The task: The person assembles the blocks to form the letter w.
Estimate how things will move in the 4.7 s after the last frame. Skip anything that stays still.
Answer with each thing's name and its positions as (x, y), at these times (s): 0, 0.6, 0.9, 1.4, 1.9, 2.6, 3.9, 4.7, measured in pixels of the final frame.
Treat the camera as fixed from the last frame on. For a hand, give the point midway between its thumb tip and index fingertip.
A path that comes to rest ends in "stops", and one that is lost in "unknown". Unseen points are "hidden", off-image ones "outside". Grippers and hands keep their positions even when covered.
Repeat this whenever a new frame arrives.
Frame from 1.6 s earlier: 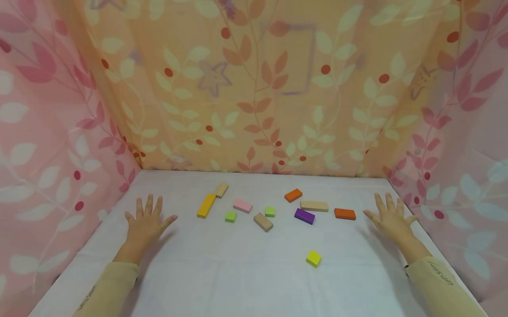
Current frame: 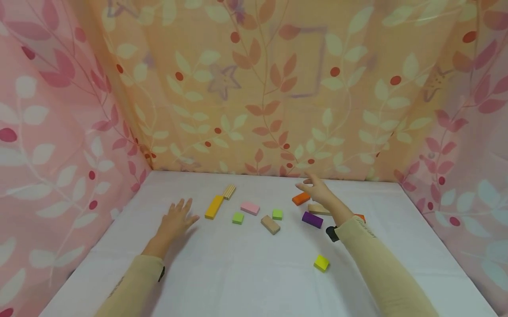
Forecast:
long yellow block: (214, 207) (214, 207) (214, 207) (214, 207) (216, 205) (216, 206) (207, 215) (203, 224)
striped pale wooden block: (229, 192) (229, 192) (229, 192) (229, 192) (229, 192) (230, 191) (223, 210) (222, 218)
left hand: (192, 210) (201, 207) (206, 206) (212, 206) (212, 206) (213, 208) (203, 218) (199, 229)
right hand: (300, 178) (278, 181) (262, 182) (236, 185) (229, 189) (229, 194) (223, 206) (223, 211)

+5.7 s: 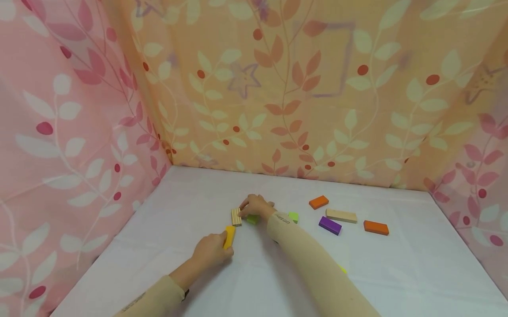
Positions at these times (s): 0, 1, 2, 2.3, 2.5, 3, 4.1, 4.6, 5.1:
long yellow block: (229, 238) (240, 239) stops
small green square block: (252, 219) (252, 219) (252, 219) (252, 219) (252, 219) (252, 218) (260, 252) (257, 255) (255, 252)
left hand: (226, 243) (239, 241) (241, 238) (241, 238) (241, 238) (241, 226) stops

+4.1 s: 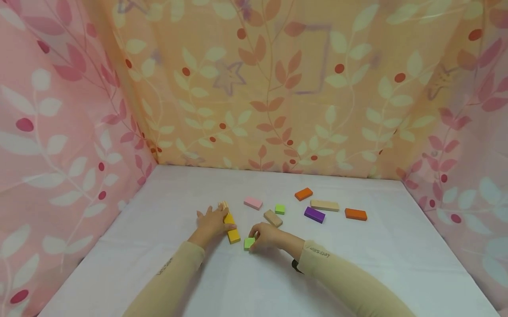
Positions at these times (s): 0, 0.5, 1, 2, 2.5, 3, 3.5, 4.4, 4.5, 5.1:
tan wooden block: (273, 217) (273, 217) (273, 217) (273, 217) (273, 217) (272, 217) (272, 217) (273, 218) (271, 218) (263, 227)
right hand: (248, 246) (246, 247) (244, 244) (244, 242) (260, 225) (274, 218) (274, 222) (275, 221) (274, 220) (265, 220)

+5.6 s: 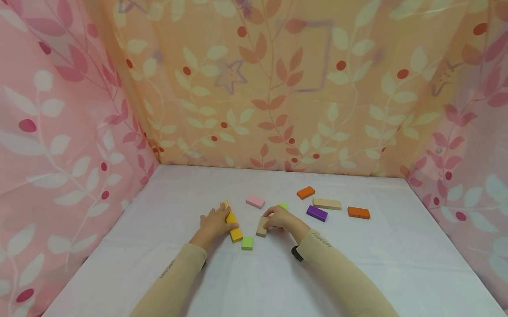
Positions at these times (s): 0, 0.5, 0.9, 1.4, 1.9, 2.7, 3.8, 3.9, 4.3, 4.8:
pink block: (255, 202) (255, 202) (255, 202) (255, 202) (255, 202) (255, 201) (264, 207) (264, 208) (264, 210) (264, 212)
right hand: (262, 224) (260, 227) (259, 227) (260, 222) (272, 206) (261, 205) (263, 203) (265, 205) (263, 209) (264, 212)

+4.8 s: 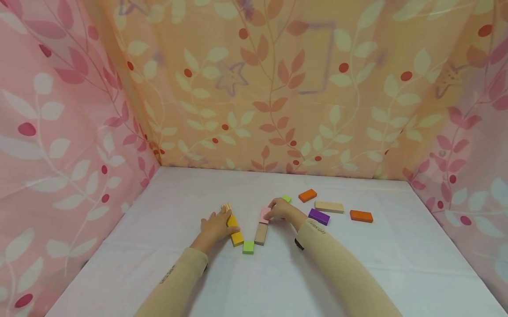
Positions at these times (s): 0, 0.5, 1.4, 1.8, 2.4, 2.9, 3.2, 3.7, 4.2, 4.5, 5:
small green square block: (287, 199) (287, 199) (287, 199) (287, 200) (286, 201) (282, 206) (279, 206) stops
left hand: (233, 221) (232, 221) (255, 219) (266, 223) (267, 227) stops
right hand: (265, 215) (265, 216) (289, 199) (286, 201) (287, 203) (282, 209) (279, 209) (277, 210) (277, 208) (284, 205) (304, 196)

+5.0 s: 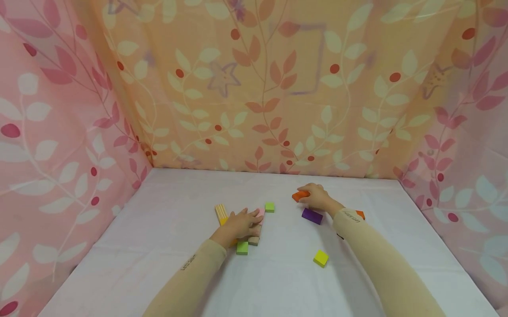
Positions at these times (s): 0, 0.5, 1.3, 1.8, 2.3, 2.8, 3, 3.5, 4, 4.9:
orange block: (301, 195) (300, 194) (298, 197) (298, 195) (296, 201) (289, 210) (286, 215) (281, 222) stops
right hand: (298, 196) (302, 194) (299, 198) (299, 198) (297, 203) (289, 214) (287, 220) stops

